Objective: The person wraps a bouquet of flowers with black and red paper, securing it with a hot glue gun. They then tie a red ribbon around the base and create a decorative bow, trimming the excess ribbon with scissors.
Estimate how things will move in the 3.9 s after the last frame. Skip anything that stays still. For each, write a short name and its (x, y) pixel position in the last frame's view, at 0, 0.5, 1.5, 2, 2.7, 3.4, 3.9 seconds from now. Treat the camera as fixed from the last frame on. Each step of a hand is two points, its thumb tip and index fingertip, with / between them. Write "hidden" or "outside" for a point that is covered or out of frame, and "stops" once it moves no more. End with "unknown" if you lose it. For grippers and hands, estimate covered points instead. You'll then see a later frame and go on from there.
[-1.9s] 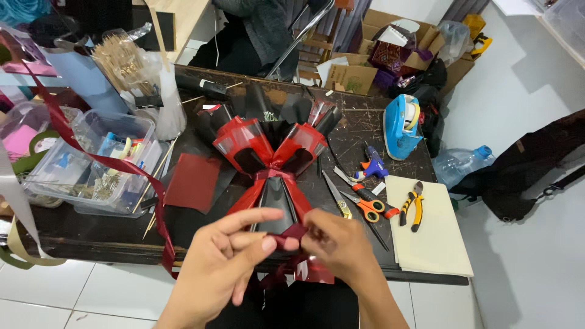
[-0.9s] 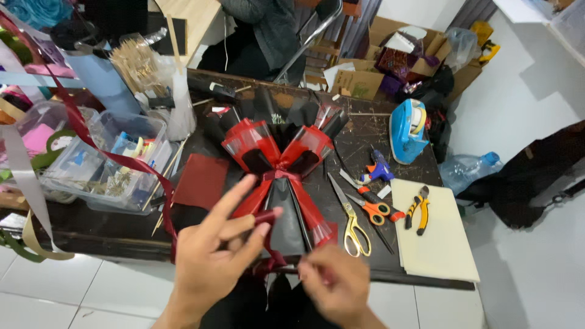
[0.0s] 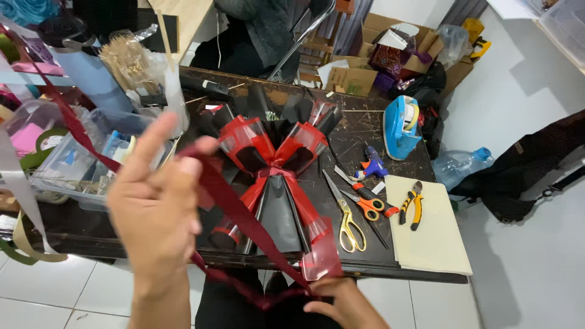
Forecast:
dark red satin ribbon: (242, 215) (297, 221) (271, 236) (287, 233) (265, 218) (334, 116) (292, 128)
left hand: (199, 163)/(178, 121) (295, 226)/(300, 188) (258, 210)/(249, 181) (261, 235)/(268, 223) (265, 191)/(273, 175) (355, 20)/(364, 14) unknown
right hand: (304, 305)/(306, 291) (298, 233)/(295, 236) (287, 276)/(277, 271) (311, 278)/(306, 263) (261, 299)/(257, 281) (328, 170)/(324, 189) (358, 315)/(379, 320)

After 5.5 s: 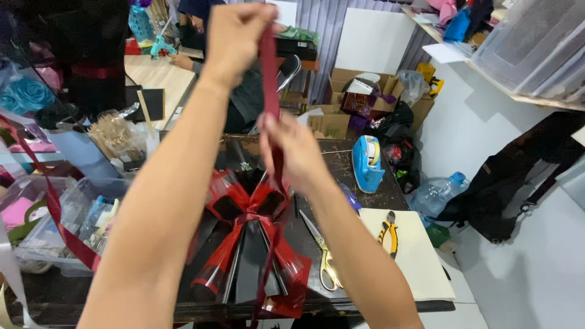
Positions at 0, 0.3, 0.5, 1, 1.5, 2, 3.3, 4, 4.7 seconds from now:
dark red satin ribbon: (271, 91) (225, 116) (250, 157) (288, 117) (278, 136) (265, 149) (270, 182) (279, 134) (270, 112)
left hand: (271, 8)/(276, 17) outside outside (288, 89)/(293, 84) (286, 127)/(280, 96) (269, 135)/(260, 86) (259, 226)/(275, 178) (257, 176)/(276, 124) (267, 162)/(277, 86)
right hand: (266, 121)/(258, 133) (332, 225)/(346, 248) (343, 203)/(342, 206) (288, 127)/(283, 126) (282, 165)/(280, 175) (281, 210)/(280, 215) (304, 149)/(301, 137) (289, 163)/(296, 132) (312, 175)/(319, 180)

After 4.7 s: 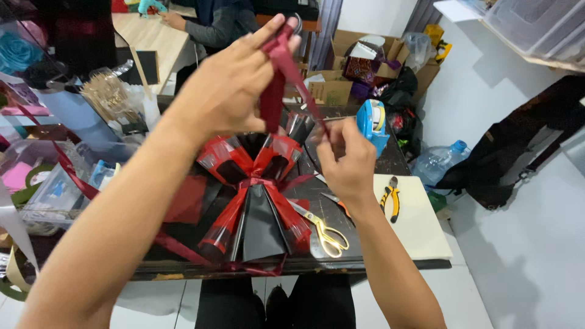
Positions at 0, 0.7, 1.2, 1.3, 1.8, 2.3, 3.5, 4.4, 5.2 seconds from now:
dark red satin ribbon: (282, 73) (295, 124) (297, 163) (290, 157) (288, 158) (281, 158) (277, 149) (290, 71) (275, 55)
left hand: (277, 128)/(290, 44) (265, 184)/(282, 131) (262, 203)/(292, 159) (259, 195)/(284, 153) (253, 199)/(275, 159) (257, 200)/(270, 157) (244, 176)/(267, 151) (317, 97)/(281, 33) (320, 80)/(272, 31)
right hand: (324, 142)/(332, 146) (363, 92)/(364, 105) (358, 88)/(362, 99) (356, 87)/(362, 98) (356, 84)/(361, 93) (353, 82)/(360, 90) (355, 85)/(362, 91) (300, 160)/(303, 166) (316, 166)/(319, 166)

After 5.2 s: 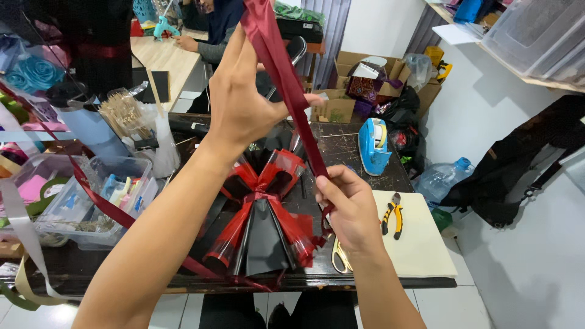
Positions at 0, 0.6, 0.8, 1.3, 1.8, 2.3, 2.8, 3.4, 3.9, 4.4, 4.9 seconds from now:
dark red satin ribbon: (283, 78) (268, 88) (275, 91) (281, 104) (260, 114) (255, 123) (272, 123) (228, 75) (217, 71) (244, 96) (311, 203)
left hand: (325, 101)/(281, 57) (302, 94)/(250, 27) (312, 111)/(258, 13) (323, 145)/(287, 36) (278, 85)/(279, 47) (292, 165)/(280, 57) (304, 152)/(287, 54) (252, 94)/(210, 19) (247, 94)/(198, 9) (273, 119)/(248, 13) (312, 267)/(354, 169)
right hand: (320, 181)/(323, 181) (325, 209)/(336, 203) (317, 198)/(322, 191) (320, 191)/(330, 192) (316, 187)/(325, 187) (341, 195)/(341, 199) (313, 213)/(326, 209) (325, 207)/(343, 208) (333, 211)/(343, 219) (315, 225)/(318, 222) (349, 149)/(343, 146)

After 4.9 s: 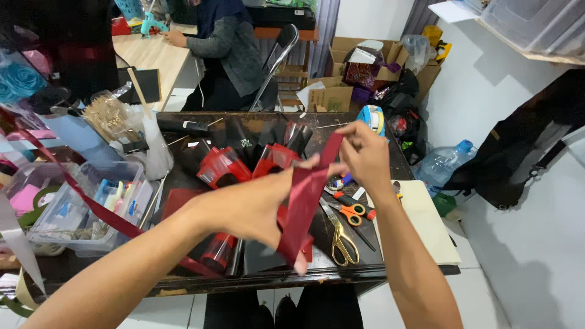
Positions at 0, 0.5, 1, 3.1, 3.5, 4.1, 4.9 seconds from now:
dark red satin ribbon: (303, 201) (295, 203) (193, 92) hidden (105, 49) (100, 62) (232, 156)
gold-handled scissors: (337, 229) (337, 229) (337, 229) (285, 215) (318, 168) (343, 162) (338, 178)
left hand: (303, 272)/(344, 164) (288, 274)/(320, 180) (198, 159)/(179, 106) unknown
right hand: (343, 142)/(336, 140) (350, 123)/(348, 107) (373, 155)/(426, 136) (318, 217)/(287, 253) (340, 178)/(312, 202) (362, 184)/(328, 200) (364, 204)/(329, 215)

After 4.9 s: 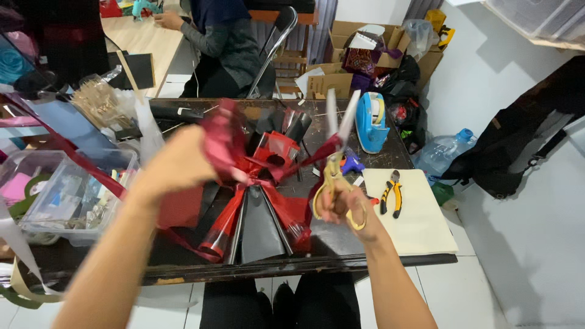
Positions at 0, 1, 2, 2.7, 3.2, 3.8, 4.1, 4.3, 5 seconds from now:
dark red satin ribbon: (225, 142) (274, 165) (281, 177) (266, 148) (278, 126) (286, 136) (295, 169) (295, 166) (301, 149)
gold-handled scissors: (335, 164) (345, 155) (329, 191) stops
left hand: (238, 182)/(227, 166) (273, 178)/(266, 171) (291, 222)/(304, 171) (282, 185)/(279, 124) (283, 157)/(270, 133) (294, 162)/(282, 137) (309, 218)/(324, 136) (304, 189)/(320, 123) (294, 175)/(286, 159)
right hand: (361, 191)/(325, 202) (338, 180)/(344, 199) (310, 133)/(303, 126) (335, 110)/(326, 108) (323, 147)/(313, 145) (309, 197)/(307, 186) (321, 210)/(328, 211) (331, 226)/(342, 232) (315, 170)/(304, 162)

